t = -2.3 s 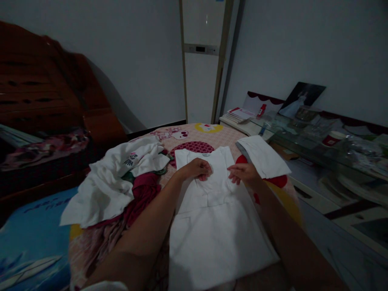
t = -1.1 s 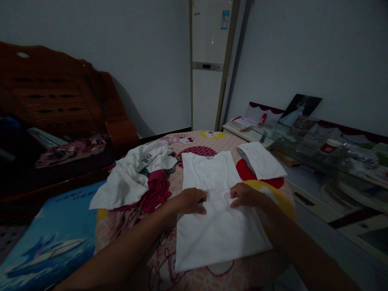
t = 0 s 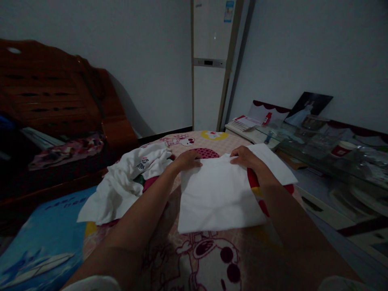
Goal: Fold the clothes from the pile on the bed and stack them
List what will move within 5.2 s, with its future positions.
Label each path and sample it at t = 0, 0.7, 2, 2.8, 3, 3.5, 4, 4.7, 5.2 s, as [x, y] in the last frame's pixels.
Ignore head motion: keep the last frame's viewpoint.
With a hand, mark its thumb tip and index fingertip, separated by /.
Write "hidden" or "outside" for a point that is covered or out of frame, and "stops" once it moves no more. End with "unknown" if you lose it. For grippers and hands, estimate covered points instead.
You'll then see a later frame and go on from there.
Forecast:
plain white T-shirt: [218, 192] [213, 188] [214, 183] [215, 185] stops
left hand: [199, 165]/[200, 163] [199, 160]/[200, 156] [209, 189]/[209, 176] [185, 195]/[185, 186] [187, 195]/[183, 188] [189, 201]/[180, 179] unknown
right hand: [232, 163]/[229, 162] [226, 158]/[223, 156] [222, 188]/[220, 177] [247, 190]/[245, 190] [245, 190]/[249, 194] [246, 191]/[247, 189] [253, 197]/[249, 190] [257, 207]/[247, 190] [256, 205]/[245, 191]

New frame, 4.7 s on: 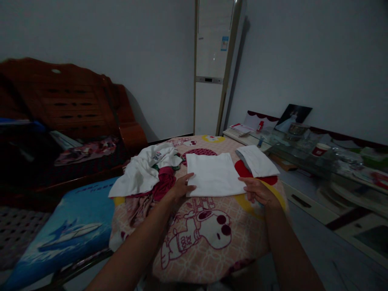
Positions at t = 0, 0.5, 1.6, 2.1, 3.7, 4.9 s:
plain white T-shirt: [213, 175] [213, 175] [214, 175] [214, 175] [212, 178] [216, 183]
left hand: [198, 187]/[195, 174] [199, 189]/[199, 177] [195, 188]/[193, 177] [202, 187]/[202, 172] [194, 154]/[192, 151] [190, 185]/[193, 185]
right hand: [245, 187]/[239, 178] [244, 186]/[237, 179] [243, 186]/[240, 183] [242, 176]/[240, 175] [225, 153]/[226, 152] [241, 174]/[240, 177]

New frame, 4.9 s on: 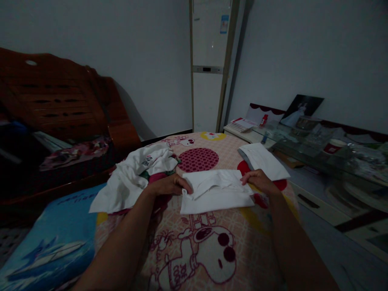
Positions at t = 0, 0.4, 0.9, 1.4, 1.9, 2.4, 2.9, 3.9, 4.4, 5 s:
plain white T-shirt: [216, 191] [216, 192] [215, 193] [215, 193] [214, 194] [212, 194] [211, 196] [208, 196] [214, 193] [217, 195]
left hand: [185, 195]/[190, 194] [202, 181]/[207, 178] [204, 190]/[215, 187] [204, 190]/[209, 189] [204, 188]/[207, 187] [202, 185]/[204, 184] [203, 185]/[205, 182] [205, 184]/[201, 182] [205, 190]/[210, 190] [219, 194]/[225, 195]
right hand: [246, 179]/[244, 183] [229, 181]/[226, 182] [224, 180]/[218, 181] [223, 185]/[216, 186] [219, 184]/[214, 185] [208, 191]/[208, 191] [209, 190]/[207, 190] [208, 188]/[204, 189] [221, 179]/[219, 182] [225, 185]/[223, 184]

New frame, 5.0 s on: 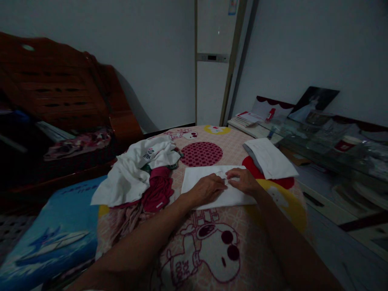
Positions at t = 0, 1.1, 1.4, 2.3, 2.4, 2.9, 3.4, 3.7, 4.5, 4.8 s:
plain white T-shirt: [221, 191] [224, 190] [225, 187] [223, 188] [223, 188] [226, 189] [222, 184] [220, 184] stops
left hand: [223, 190]/[229, 191] [224, 190]/[224, 193] [219, 185]/[226, 182] [222, 184]/[227, 182] [222, 185]/[227, 182] [224, 187]/[231, 183] [227, 198]/[234, 185] [229, 202]/[235, 186] [229, 204]/[236, 186] [228, 196]/[233, 180]
right hand: [230, 181]/[227, 180] [231, 183]/[229, 185] [245, 170]/[243, 173] [247, 180]/[253, 183] [247, 180]/[253, 183] [238, 180]/[238, 181] [241, 180]/[240, 182] [232, 178]/[231, 180] [232, 176]/[231, 180] [231, 175]/[229, 176]

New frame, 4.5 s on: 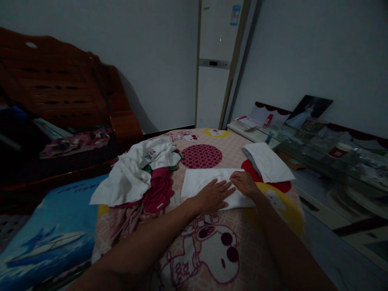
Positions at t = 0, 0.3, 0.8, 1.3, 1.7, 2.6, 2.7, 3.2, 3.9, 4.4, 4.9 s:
left hand: [228, 206]/[235, 189] [228, 198]/[233, 183] [224, 195]/[226, 179] [224, 195]/[225, 180] [224, 195]/[226, 180] [193, 173]/[195, 169] [193, 173]/[194, 170] [195, 171]/[190, 169] [195, 176]/[193, 173] stops
right hand: [231, 179]/[230, 182] [230, 178]/[228, 179] [230, 178]/[228, 180] [231, 180]/[229, 181] [231, 179]/[229, 180] [231, 180]/[229, 181] [232, 180]/[229, 181] [232, 179]/[229, 181] [242, 173]/[238, 168] [242, 175]/[240, 170] [241, 171]/[240, 168]

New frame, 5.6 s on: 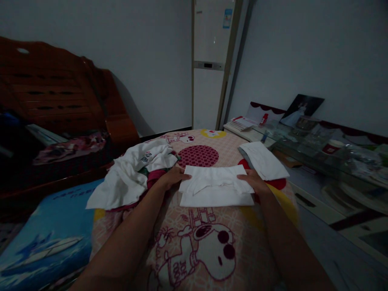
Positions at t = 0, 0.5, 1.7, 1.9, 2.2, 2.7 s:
plain white T-shirt: [216, 185] [239, 165] [266, 160] stops
left hand: [193, 178]/[189, 179] [217, 146]/[218, 147] [251, 156]/[252, 148] unknown

